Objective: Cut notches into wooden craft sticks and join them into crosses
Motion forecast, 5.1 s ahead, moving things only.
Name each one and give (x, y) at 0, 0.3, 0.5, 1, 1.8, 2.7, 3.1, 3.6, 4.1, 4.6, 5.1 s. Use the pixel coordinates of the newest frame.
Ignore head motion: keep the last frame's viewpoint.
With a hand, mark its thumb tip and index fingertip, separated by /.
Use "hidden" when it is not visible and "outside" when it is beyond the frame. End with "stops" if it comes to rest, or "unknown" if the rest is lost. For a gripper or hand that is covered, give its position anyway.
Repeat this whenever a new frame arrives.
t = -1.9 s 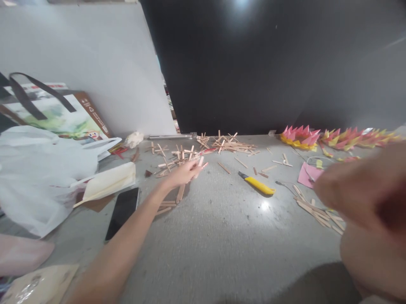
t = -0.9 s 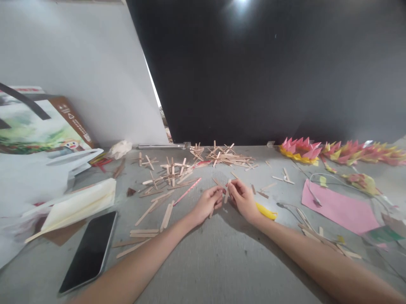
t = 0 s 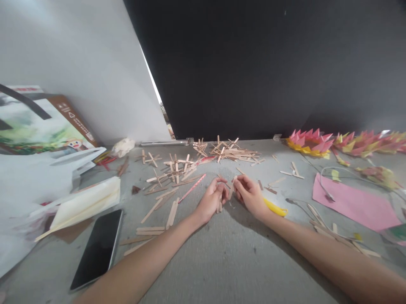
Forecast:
short wooden craft stick: (232, 188) (232, 188) (231, 190) (226, 191) hidden hidden hidden hidden (220, 187) stops
long wooden craft stick: (220, 203) (213, 204) (214, 197) (216, 209) hidden hidden hidden hidden hidden hidden hidden
pink pencil: (192, 188) (192, 188) (192, 188) (192, 188) (192, 188) (244, 160) (246, 151) (248, 171) (248, 177) (245, 186) (246, 186)
left hand: (226, 183)/(226, 184) (221, 179)/(223, 186) (220, 181)/(223, 183) (213, 177)/(212, 178) (231, 198)/(238, 198) (219, 179)/(220, 171) (215, 184)/(221, 179) (214, 186)/(225, 181) (221, 189)/(223, 178) (224, 199)/(226, 181) (225, 200)/(226, 180)
right hand: (234, 180)/(234, 186) (234, 180)/(235, 186) (234, 180)/(234, 186) (231, 185)/(228, 189) (220, 173)/(215, 175) (245, 163)/(243, 167) (246, 157)/(243, 159) (236, 171)/(241, 175) (238, 175)/(232, 176) (233, 185)/(228, 187) (233, 183)/(229, 189)

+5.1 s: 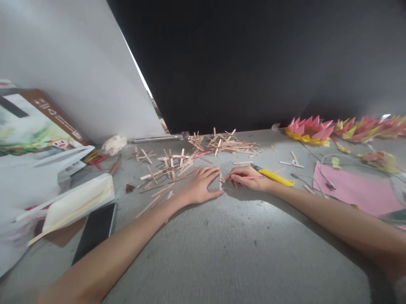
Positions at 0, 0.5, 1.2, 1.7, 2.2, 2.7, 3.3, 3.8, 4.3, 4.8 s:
left hand: (223, 194)/(223, 173) (223, 193)/(224, 173) (217, 179)/(218, 165) (223, 192)/(223, 173) stops

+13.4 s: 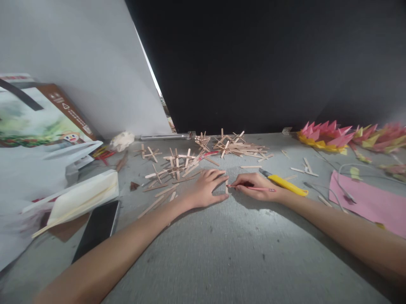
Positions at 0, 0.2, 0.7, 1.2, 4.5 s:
pink pencil: (252, 188) (253, 188) (252, 189) (253, 189) (239, 211)
right hand: (238, 188)/(233, 189) (237, 188)/(232, 189) (237, 188)/(233, 189) (237, 188)/(233, 190) (256, 230)/(251, 212)

